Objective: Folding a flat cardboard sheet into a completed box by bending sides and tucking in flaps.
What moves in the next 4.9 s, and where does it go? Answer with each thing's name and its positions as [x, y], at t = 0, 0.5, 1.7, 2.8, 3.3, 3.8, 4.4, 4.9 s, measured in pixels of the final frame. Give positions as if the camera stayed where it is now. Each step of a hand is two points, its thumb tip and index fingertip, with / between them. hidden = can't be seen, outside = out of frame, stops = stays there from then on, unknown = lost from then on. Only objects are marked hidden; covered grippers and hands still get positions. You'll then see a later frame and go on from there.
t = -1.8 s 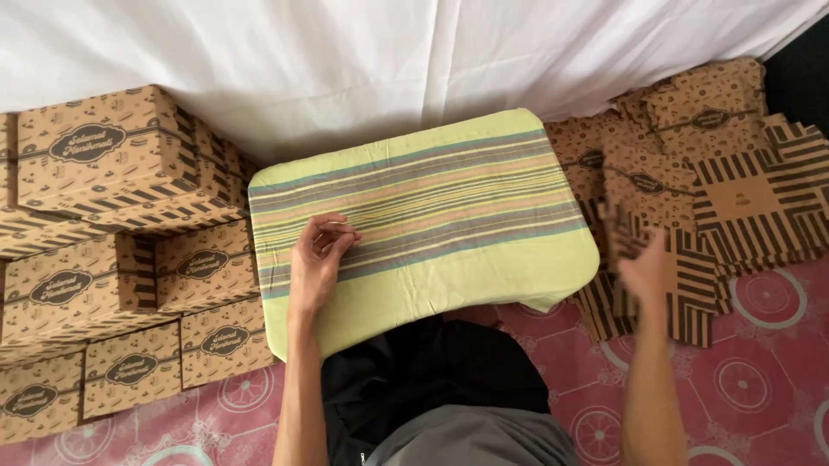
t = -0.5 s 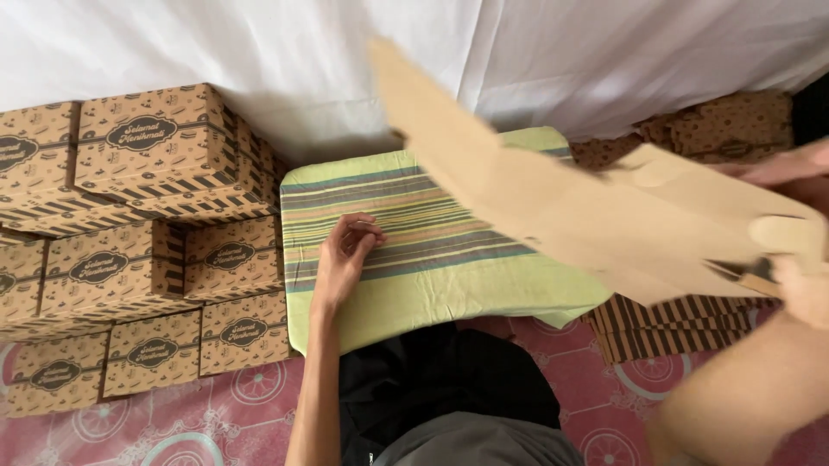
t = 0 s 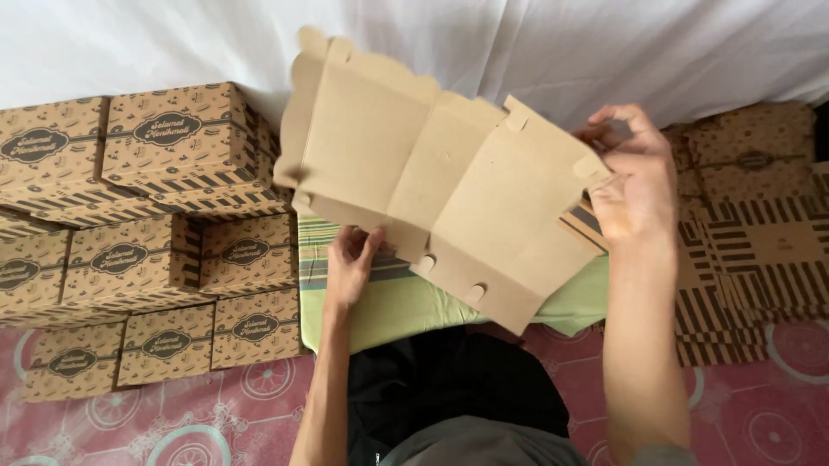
brown cardboard box blank with striped print: [440, 181] [454, 248] [441, 253] [434, 245] stops
left hand: [383, 229]/[383, 242] [399, 244]/[383, 206] [344, 317]/[356, 257] [459, 281]/[433, 234] [472, 286]/[456, 241] [482, 310]/[461, 248] stops
right hand: [595, 159]/[600, 121] [519, 229]/[521, 199] [512, 285]/[516, 258] [478, 298]/[461, 268] [504, 308]/[481, 279] [486, 312]/[473, 277] [487, 301]/[477, 255] [472, 241]/[465, 199]

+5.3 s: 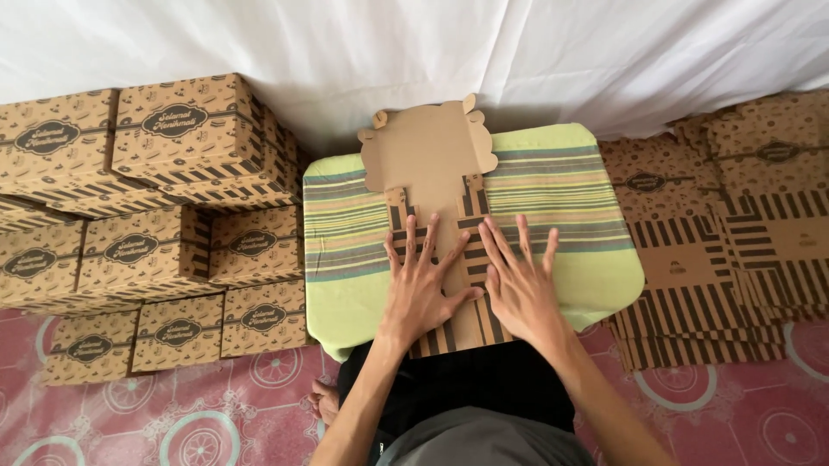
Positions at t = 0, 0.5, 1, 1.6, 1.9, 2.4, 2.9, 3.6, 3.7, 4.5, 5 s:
left hand: [487, 296]/[470, 235] [485, 296]/[466, 235] [449, 229]/[421, 194] [447, 202]/[421, 170] [413, 227]/[401, 185] [447, 253]/[428, 213] [445, 230]/[434, 195] [410, 348]/[400, 282] [411, 352]/[404, 284] [410, 307]/[394, 257] [401, 281]/[407, 264]
right hand: [495, 268]/[482, 227] [493, 273]/[486, 231] [478, 241]/[470, 200] [478, 242]/[472, 203] [478, 240]/[473, 202] [479, 240]/[472, 199] [480, 237]/[475, 198] [500, 335]/[511, 265] [501, 347]/[510, 272] [502, 310]/[506, 253] [503, 275]/[483, 247]

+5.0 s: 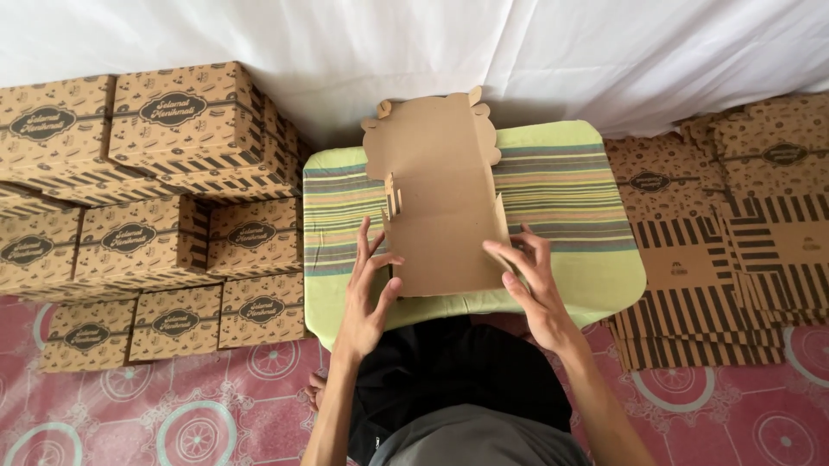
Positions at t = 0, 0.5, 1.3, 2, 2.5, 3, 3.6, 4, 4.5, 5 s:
left hand: [401, 276]/[408, 260] [393, 272]/[402, 256] [381, 277]/[379, 244] [386, 279]/[377, 252] [390, 280]/[374, 250] [390, 279]/[371, 248] stops
right hand: [505, 273]/[485, 244] [512, 259]/[507, 227] [407, 312]/[387, 280] [411, 308]/[384, 280] [413, 308]/[383, 279] stops

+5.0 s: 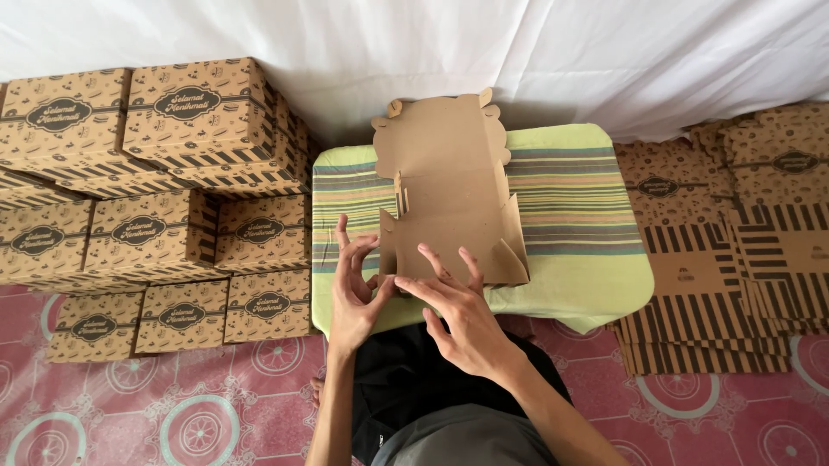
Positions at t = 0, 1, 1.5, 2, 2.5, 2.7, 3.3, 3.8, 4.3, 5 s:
left hand: [398, 276]/[379, 243] [399, 277]/[383, 245] [401, 277]/[387, 246] [407, 284]/[405, 266] [408, 286]/[409, 270] [410, 289]/[416, 274] [411, 290]/[411, 287] [437, 299]/[410, 292] [432, 283]/[401, 252] [525, 286]/[513, 258]
right hand: [427, 310]/[391, 278] [429, 311]/[393, 281] [430, 312]/[394, 281] [434, 286]/[409, 270] [412, 283]/[414, 290] [412, 281]/[411, 288] [423, 278]/[421, 285] [514, 249]/[508, 246] [535, 261]/[530, 250] [524, 279]/[521, 262]

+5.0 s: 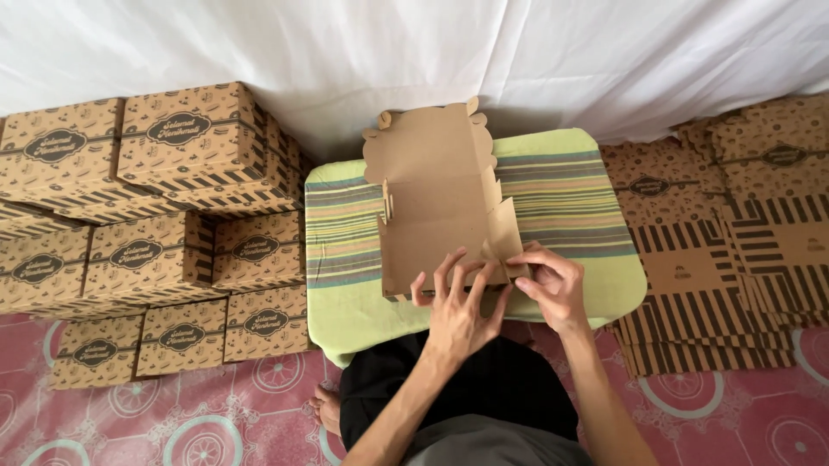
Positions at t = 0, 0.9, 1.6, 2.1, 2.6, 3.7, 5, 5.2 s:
left hand: [513, 287]/[499, 259] [503, 280]/[500, 261] [501, 282]/[501, 262] [499, 281]/[501, 262] [498, 281]/[509, 262] [497, 281]/[510, 263] [500, 287]/[514, 268] [503, 289]/[515, 270]

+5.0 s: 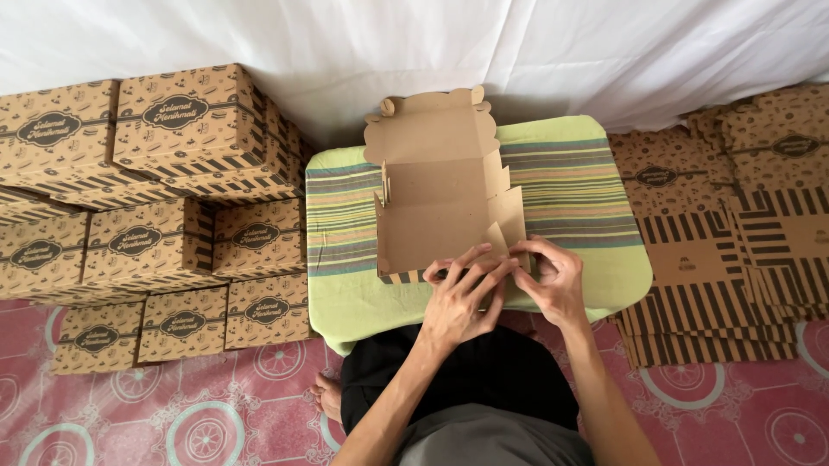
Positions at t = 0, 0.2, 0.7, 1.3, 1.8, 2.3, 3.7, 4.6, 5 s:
brown cardboard box blank with striped print: [439, 195] [439, 194] [439, 197] [440, 196] [440, 196] [441, 195] [444, 201] [434, 213] [434, 216]
left hand: [503, 281]/[518, 262] [506, 283]/[519, 264] [496, 265]/[501, 249] [499, 260]/[488, 209] [493, 260]/[490, 210] [494, 261]/[494, 211] [388, 235]/[392, 182] [382, 225]/[369, 173] [389, 222]/[366, 170]
right hand: [512, 268]/[512, 254] [513, 269]/[512, 255] [504, 268]/[507, 257] [504, 272]/[510, 253] [499, 267]/[493, 254] [500, 267]/[494, 258] [505, 242]/[521, 191] [503, 246]/[501, 179] [504, 247]/[499, 184]

